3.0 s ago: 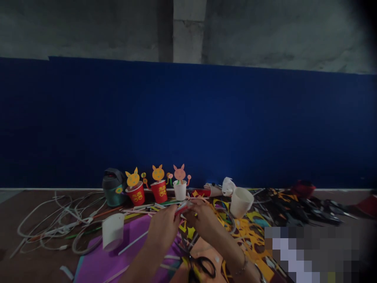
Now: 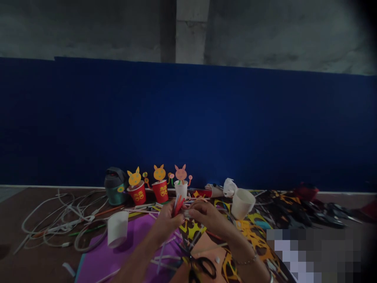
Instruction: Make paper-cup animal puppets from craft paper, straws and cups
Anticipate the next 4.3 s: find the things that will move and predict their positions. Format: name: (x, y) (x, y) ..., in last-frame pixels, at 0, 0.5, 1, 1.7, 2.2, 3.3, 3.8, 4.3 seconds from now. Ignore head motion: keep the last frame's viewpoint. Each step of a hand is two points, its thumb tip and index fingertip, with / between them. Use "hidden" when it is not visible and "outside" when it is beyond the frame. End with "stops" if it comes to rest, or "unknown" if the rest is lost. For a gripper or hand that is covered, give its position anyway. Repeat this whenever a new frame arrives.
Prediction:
straw with red paper strips: (177, 209) (174, 210) (175, 210) (176, 211) (177, 212) (168, 211) stops
roll of clear tape: (187, 213) (187, 206) (189, 211) (189, 216) (189, 216) (185, 204) (185, 203) (192, 196)
right hand: (188, 210)/(189, 219) (188, 208)/(191, 216) (188, 214)/(187, 218) (196, 214)/(192, 224) (193, 213)/(190, 219) (187, 214)/(186, 196) (188, 211)/(187, 194) (193, 206)/(193, 194)

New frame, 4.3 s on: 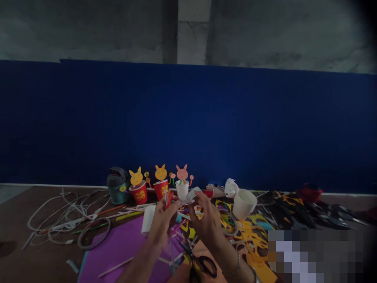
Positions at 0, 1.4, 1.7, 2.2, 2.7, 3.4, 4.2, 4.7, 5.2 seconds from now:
straw with red paper strips: (168, 208) (170, 214) (173, 214) (159, 202) (176, 213) (177, 213) (170, 208) (169, 215) (166, 214)
roll of clear tape: (193, 196) (188, 200) (194, 203) (200, 205) hidden hidden hidden (174, 228) (171, 228)
black-handled scissors: (196, 260) (196, 260) (196, 260) (196, 260) (196, 260) (196, 260) (196, 260) (193, 260) (195, 242)
left hand: (181, 200)/(179, 201) (184, 205)/(178, 209) (187, 206)/(180, 213) (173, 193)/(173, 192) (182, 213)/(185, 214) (185, 208)/(182, 216) (185, 206)/(184, 210) (173, 215)/(171, 220) (165, 216)/(167, 218)
right hand: (194, 205)/(194, 194) (190, 211)/(188, 195) (192, 203)/(187, 197) (197, 202)/(195, 210) (195, 210)/(191, 215) (193, 217)/(189, 226) (193, 208)/(188, 209) (195, 269)/(197, 258) (212, 256)/(201, 246)

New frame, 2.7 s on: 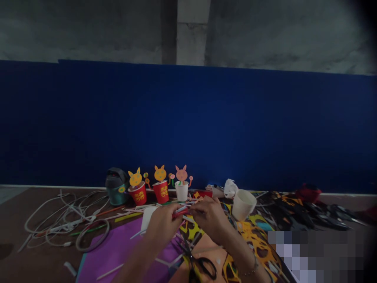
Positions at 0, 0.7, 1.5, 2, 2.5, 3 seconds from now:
straw with red paper strips: (175, 215) (176, 214) (169, 209) (168, 216) stops
black-handled scissors: (195, 262) (195, 262) (195, 262) (192, 262) (195, 243) (193, 233)
left hand: (181, 215)/(185, 215) (184, 210)/(181, 217) (184, 207)/(184, 211) (173, 216)/(170, 222) (164, 218)/(166, 219) (162, 221)/(170, 221)
right hand: (194, 212)/(190, 217) (193, 218)/(188, 227) (193, 209)/(187, 210) (195, 271)/(197, 260) (212, 258)/(201, 247) (199, 247)/(193, 230)

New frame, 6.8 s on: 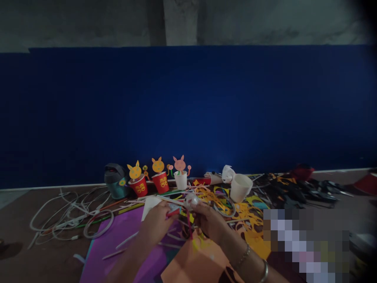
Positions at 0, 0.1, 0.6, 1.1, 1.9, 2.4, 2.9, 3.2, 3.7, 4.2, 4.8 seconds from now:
straw with red paper strips: (168, 215) (168, 214) (171, 215) (172, 216) (174, 218) (177, 222) (179, 226) (180, 228) (186, 222) (185, 220) (180, 217)
roll of clear tape: (191, 202) (191, 203) (189, 203) (188, 215) (191, 219) (190, 189) (189, 193) (189, 193) (192, 191) (194, 190) (198, 191)
left hand: (173, 214)/(175, 215) (172, 213)/(176, 210) (182, 216)/(182, 212) unknown
right hand: (192, 206)/(191, 205) (191, 208)/(191, 206) (188, 212)/(186, 207) (193, 205)/(188, 201) (191, 222)/(186, 222) (185, 196)/(186, 183) (184, 200)/(185, 186) (184, 201)/(185, 186) (187, 198)/(188, 184) (189, 198)/(189, 183) (193, 188)/(191, 188)

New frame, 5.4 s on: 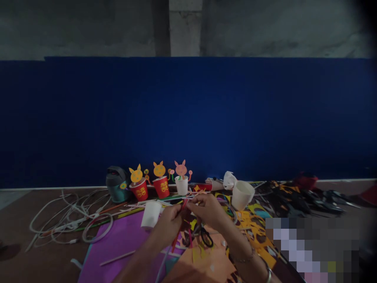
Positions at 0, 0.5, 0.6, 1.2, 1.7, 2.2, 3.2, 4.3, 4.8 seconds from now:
straw with red paper strips: (180, 224) (180, 225) (179, 226) (179, 232) (177, 231) (175, 226) (178, 252) (173, 230) (175, 219)
roll of clear tape: (193, 206) (194, 213) (194, 214) (195, 223) (198, 224) (195, 218) (191, 212) (188, 205) (192, 204)
left hand: (192, 208)/(194, 215) (194, 213)/(196, 220) (194, 213)/(196, 221) (194, 218)/(198, 232) (196, 215)/(194, 222) (190, 213)/(191, 222) (195, 247)/(199, 253) (189, 213)/(187, 226) (186, 202)/(184, 216)
right hand: (188, 204)/(190, 213) (187, 206)/(190, 213) (187, 206)/(189, 211) (189, 211)/(188, 210) (189, 207)/(191, 212) (195, 213)/(184, 202) (195, 211)/(182, 201) (184, 205)/(183, 194) (191, 207)/(187, 199)

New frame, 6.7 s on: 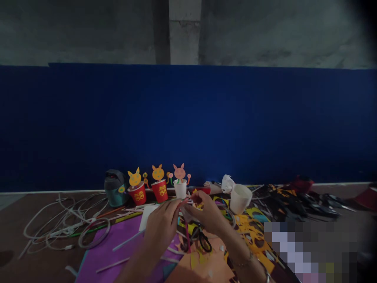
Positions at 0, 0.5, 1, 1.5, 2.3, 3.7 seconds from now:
roll of clear tape: (188, 211) (187, 210) (188, 212) (184, 217) (179, 225) (176, 236)
black-handled scissors: (199, 233) (199, 233) (199, 233) (199, 233) hidden (196, 223)
left hand: (178, 208)/(184, 201) (179, 210)/(183, 203) (177, 210)/(181, 214) (185, 209)/(185, 215) (178, 216)/(179, 218) (178, 220)/(182, 222)
right hand: (188, 206)/(190, 200) (186, 214)/(184, 206) (188, 217)/(185, 208) (188, 216)/(184, 211) unknown

